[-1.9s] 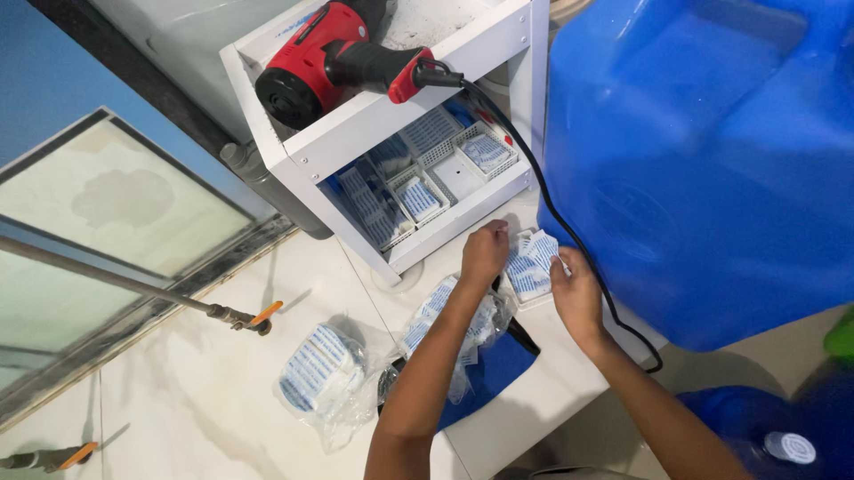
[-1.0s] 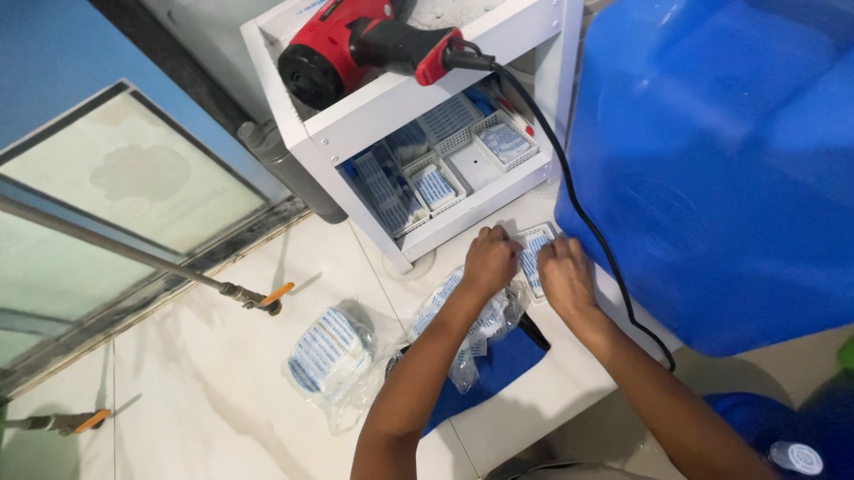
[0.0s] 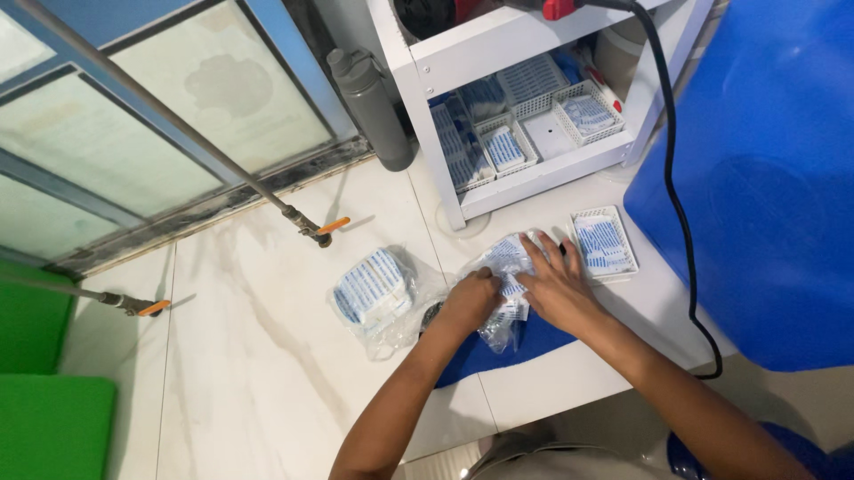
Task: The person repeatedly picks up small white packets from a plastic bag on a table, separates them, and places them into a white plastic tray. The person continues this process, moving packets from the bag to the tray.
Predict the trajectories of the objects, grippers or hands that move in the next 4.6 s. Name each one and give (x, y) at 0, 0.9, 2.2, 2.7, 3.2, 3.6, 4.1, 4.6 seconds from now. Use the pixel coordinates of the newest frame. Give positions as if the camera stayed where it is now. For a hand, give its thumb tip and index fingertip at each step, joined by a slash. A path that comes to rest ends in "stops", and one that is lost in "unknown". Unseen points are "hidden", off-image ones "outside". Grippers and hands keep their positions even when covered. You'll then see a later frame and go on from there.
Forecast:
small bunch of white and blue packets: hidden (497, 265) (512, 240) (515, 238) (505, 229) (506, 212) (536, 221) (539, 222)
white packet with blue print: hidden hidden hidden hidden (550, 223) (587, 213) (596, 239) (598, 241)
left hand: (503, 299)/(497, 286) (493, 277)/(488, 258) (502, 251)/(502, 237) (501, 246)/(504, 226) (491, 243)/(495, 228) (505, 231)/(503, 215) (532, 241)/(533, 226) (535, 241)/(535, 226)
right hand: (528, 297)/(521, 278) (506, 269)/(503, 259) (531, 237)/(532, 231) (530, 237)/(530, 232) (558, 224)/(564, 219) (597, 216)/(599, 212) (601, 241)/(607, 228) (615, 244)/(613, 231)

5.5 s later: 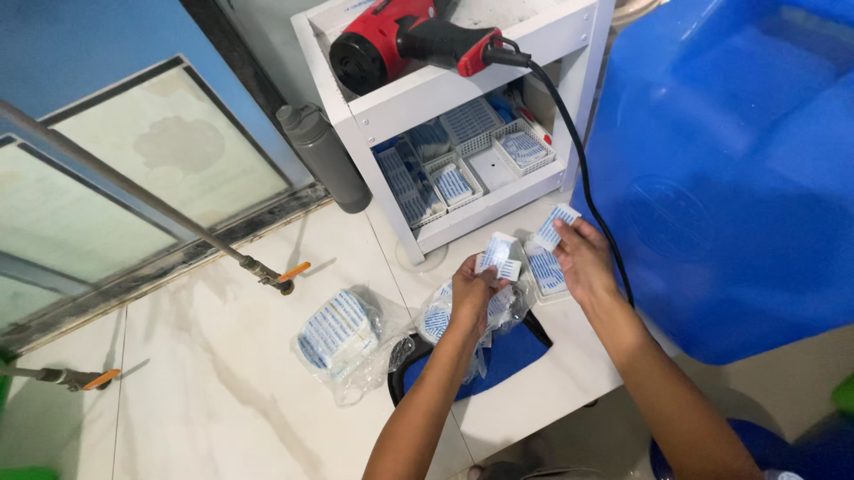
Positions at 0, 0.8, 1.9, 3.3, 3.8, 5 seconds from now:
open clear plastic bag of packets: (467, 312) (467, 312) (467, 312) (459, 309) (464, 311) (448, 318)
small bunch of white and blue packets: (498, 257) (542, 240) (548, 254) (548, 262) stops
white packet with blue print: (556, 227) (548, 236) (550, 252) hidden hidden hidden
left hand: (498, 267)/(498, 254) (522, 243)/(529, 241) (536, 242)/(531, 236) (448, 330)/(448, 320) (454, 324)/(446, 302) (417, 302)/(414, 301)
right hand: (558, 223)/(557, 222) (549, 235)/(542, 233) (558, 271)/(564, 268) (491, 336)/(488, 333) (491, 329)/(489, 310) (466, 329)/(462, 316)

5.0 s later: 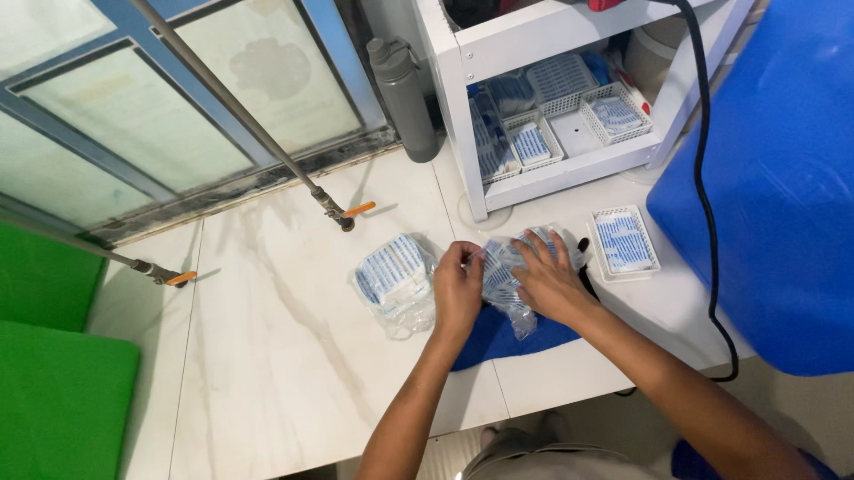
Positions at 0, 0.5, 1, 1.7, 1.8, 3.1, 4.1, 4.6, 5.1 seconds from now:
open clear plastic bag of packets: (508, 275) (511, 275) (512, 274) (532, 271) (532, 271) (532, 271) (534, 263) (521, 271) (519, 273)
small bunch of white and blue packets: hidden (476, 251) (471, 250) (532, 233) (544, 233) (628, 223) (622, 240) stops
left hand: (481, 253)/(477, 252) (465, 244)/(456, 245) (463, 245)/(459, 238) (508, 226)/(506, 227) (527, 225)/(522, 225) (613, 222)/(609, 209) (525, 265)/(529, 267) (506, 280)/(505, 275) (507, 287)/(503, 285)
right hand: (521, 291)/(518, 277) (511, 295)/(521, 284) (524, 298)/(524, 286) (561, 248)/(556, 248) (569, 246)/(561, 248) (642, 226)/(648, 217) (561, 298)/(547, 290) (538, 278)/(547, 278) (539, 285)/(530, 274)

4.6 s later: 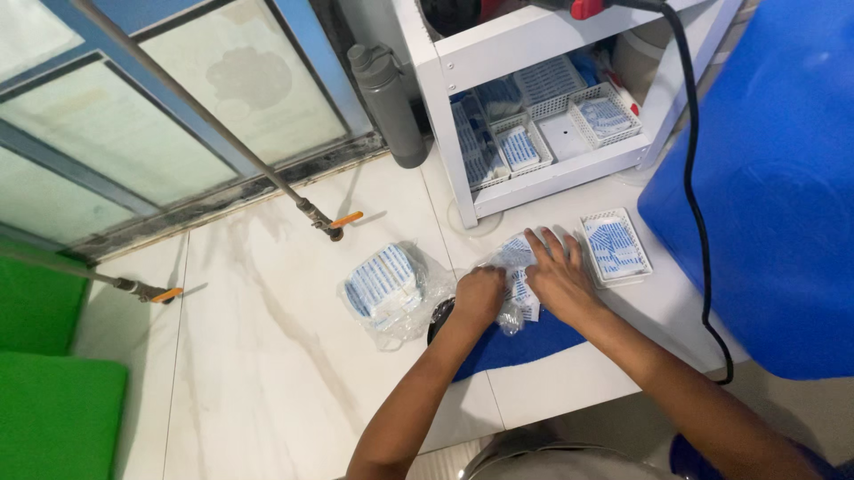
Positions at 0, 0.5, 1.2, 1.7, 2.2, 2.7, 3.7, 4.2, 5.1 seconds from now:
open clear plastic bag of packets: (515, 277) (513, 280) (517, 282) (528, 280) (528, 280) (528, 280) (528, 280) (533, 271) (526, 279)
small bunch of white and blue packets: hidden hidden hidden (508, 262) (541, 232) (616, 231) (617, 240) stops
left hand: (500, 286)/(500, 281) (502, 293)/(497, 291) (500, 310)/(504, 287) (505, 266)/(509, 262) (537, 236)/(535, 223) (603, 211)/(596, 201) (601, 232)/(607, 215) (506, 293)/(512, 289) (520, 291)/(515, 278)
right hand: (533, 284)/(541, 283) (533, 291)/(524, 281) (526, 296)/(522, 279) (540, 265)/(535, 236) (570, 242)/(567, 226) (631, 243)/(636, 225) (634, 263)/(633, 263) (597, 268)/(586, 261) (545, 293)/(546, 277)

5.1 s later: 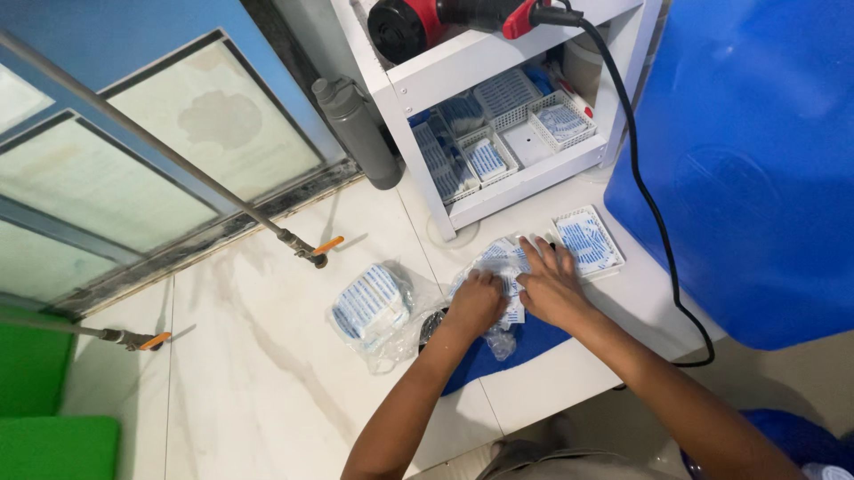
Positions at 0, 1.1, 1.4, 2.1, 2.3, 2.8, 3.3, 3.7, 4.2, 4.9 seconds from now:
open clear plastic bag of packets: (503, 287) (501, 294) (497, 309) (499, 297) stops
large bunch of white and blue packets: hidden hidden (488, 275) (493, 262) (490, 261) (478, 259) (477, 254) (486, 257) (482, 258) (477, 265)
white packet with blue print: hidden hidden hidden hidden hidden hidden hidden hidden (513, 258) (575, 233)
left hand: (501, 299)/(495, 287) (478, 299)/(481, 292) (474, 280)/(477, 267) (481, 264)/(480, 249) (477, 266)/(474, 252) (466, 262)/(464, 250) (464, 257)/(463, 245) (473, 261)/(472, 253) (468, 263)/(465, 256) (463, 268)/(460, 261)
right hand: (523, 298)/(523, 283) (508, 296)/(502, 278) (495, 281)/(494, 268) (513, 251)/(505, 249) (510, 259)/(506, 250) (576, 234)/(587, 217) (561, 225)/(566, 216) (511, 258)/(505, 249) (517, 256)/(518, 256) (572, 225)/(576, 209)

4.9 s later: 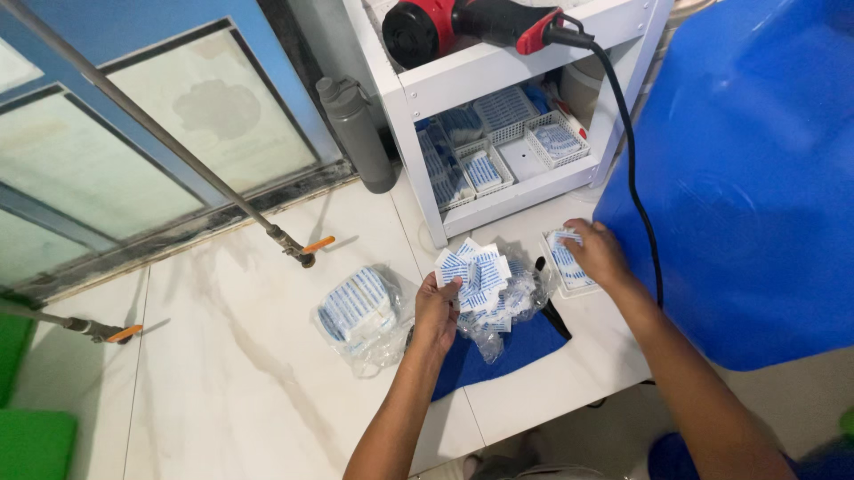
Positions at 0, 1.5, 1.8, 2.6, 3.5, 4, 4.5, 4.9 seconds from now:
white packet with blue print: hidden (521, 258) (570, 251) (570, 251) (572, 256) stops
left hand: (458, 276)/(455, 269) (450, 275)/(454, 270) (449, 276)/(455, 270) (455, 274)/(461, 268) (468, 268)/(473, 263) (466, 273)/(466, 266) stops
right hand: (565, 240)/(569, 225) (541, 264)/(536, 257) (585, 244)/(590, 233) (593, 246)/(588, 236) (572, 264)/(587, 267) (503, 260)/(506, 258) (496, 261)/(491, 264) (495, 254)/(491, 249)

